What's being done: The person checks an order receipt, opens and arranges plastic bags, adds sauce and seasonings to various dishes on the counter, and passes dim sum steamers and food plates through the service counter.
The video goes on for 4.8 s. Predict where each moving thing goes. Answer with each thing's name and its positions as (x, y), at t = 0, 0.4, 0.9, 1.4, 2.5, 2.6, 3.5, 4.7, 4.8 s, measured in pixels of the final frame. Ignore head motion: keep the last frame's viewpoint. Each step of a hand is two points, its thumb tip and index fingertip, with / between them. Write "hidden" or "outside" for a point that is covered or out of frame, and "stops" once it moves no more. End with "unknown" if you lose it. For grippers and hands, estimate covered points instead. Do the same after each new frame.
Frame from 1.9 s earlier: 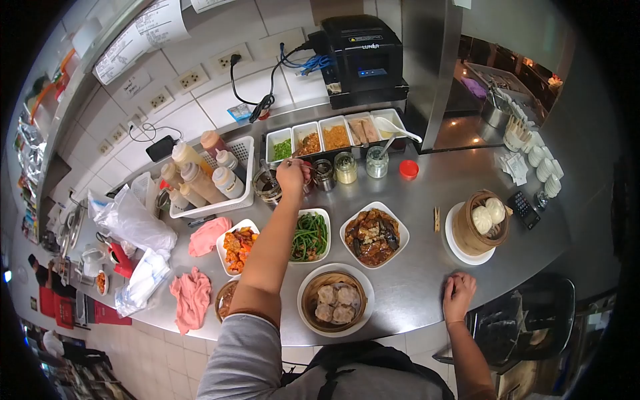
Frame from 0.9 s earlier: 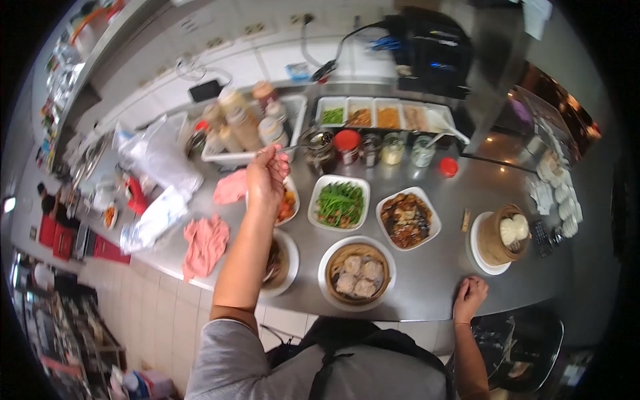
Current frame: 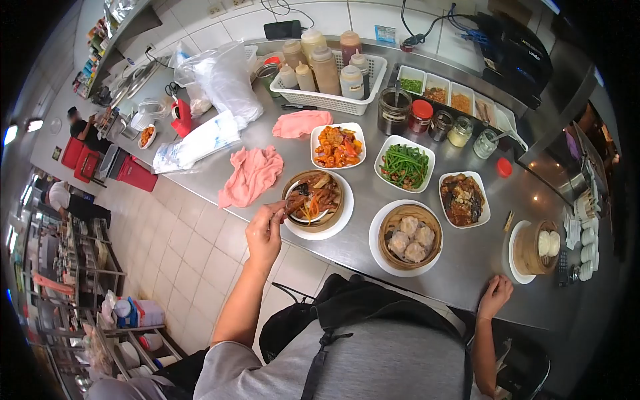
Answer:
small metal garnish spoon: (292, 205) (295, 207) (421, 121) hidden hidden hidden hidden hidden hidden
long metal sauce spoon: (397, 95) (397, 95) (397, 95) hidden (398, 91) (400, 90) (377, 98) (265, 167) (258, 171)
left hand: (280, 210)/(283, 204) (276, 208)/(280, 204) (399, 115)/(403, 116) (426, 83)/(420, 74) (395, 88)/(394, 84) (397, 86)/(395, 83) (351, 96)/(352, 97) (231, 189)/(229, 189) (224, 195)/(223, 194)

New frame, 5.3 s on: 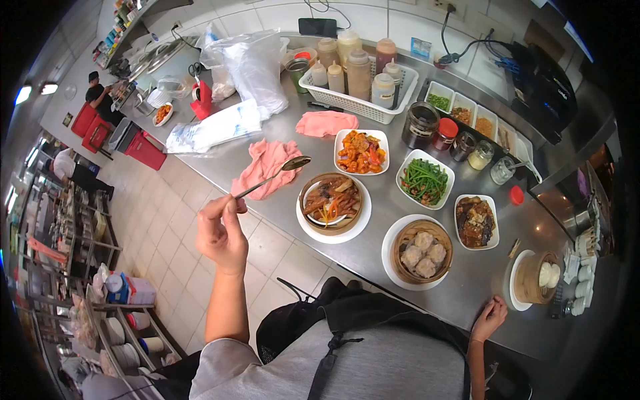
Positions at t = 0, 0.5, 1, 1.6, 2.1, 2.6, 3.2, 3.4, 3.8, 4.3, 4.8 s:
long metal sauce spoon: (271, 177) (326, 132) hidden hidden hidden hidden hidden hidden hidden hidden hidden
bamboo steamer of chicken feet on white plate: (331, 203) (331, 203) (331, 203) (331, 203) (331, 203) (328, 204) (323, 205) (325, 205) (331, 210) (501, 202) (577, 218)
bamboo steamer of dumplings on white plate: (421, 253) (421, 253) (421, 253) (421, 253) (421, 253) (421, 254) (415, 255) (419, 261) (446, 266) (573, 261) (583, 237)
left hand: (227, 202)/(227, 200) (285, 145)/(289, 145) (433, 111)/(427, 113) (277, 188)/(277, 194) (298, 217)/(299, 218) (296, 218)/(300, 214) (294, 219)/(294, 213) (296, 221)/(295, 210) (296, 226)/(293, 213) (449, 202)/(450, 185) (559, 214)/(559, 204)
right hand: (493, 302)/(493, 302) (493, 303)/(493, 303) (492, 307)/(493, 306) (491, 306)/(492, 308) (490, 303)/(490, 302) (437, 278)/(437, 279) (428, 279)/(437, 273) (432, 285)/(442, 276) (453, 293)/(462, 282) (571, 291)/(574, 278) (581, 259)/(582, 256)

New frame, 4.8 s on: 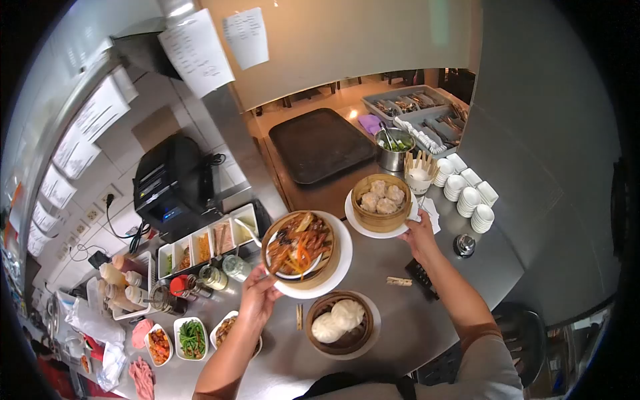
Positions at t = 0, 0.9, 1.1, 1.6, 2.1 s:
bamboo steamer of chicken feet on white plate: (301, 248) (323, 203) (322, 200) (317, 205) (317, 205)
bamboo steamer of dumplings on white plate: (381, 203) (371, 181) stops
wooden clothespin: (399, 282) (399, 282) (399, 282) (377, 270) (355, 270)
left hand: (273, 276)/(271, 262) (315, 226)/(310, 219) (314, 225)/(313, 220) (296, 307)/(294, 300) (285, 294)/(284, 289)
right hand: (405, 220)/(409, 209) (385, 201)/(385, 193) (385, 247)/(379, 233) (375, 268)/(370, 256) (357, 259)/(354, 255)

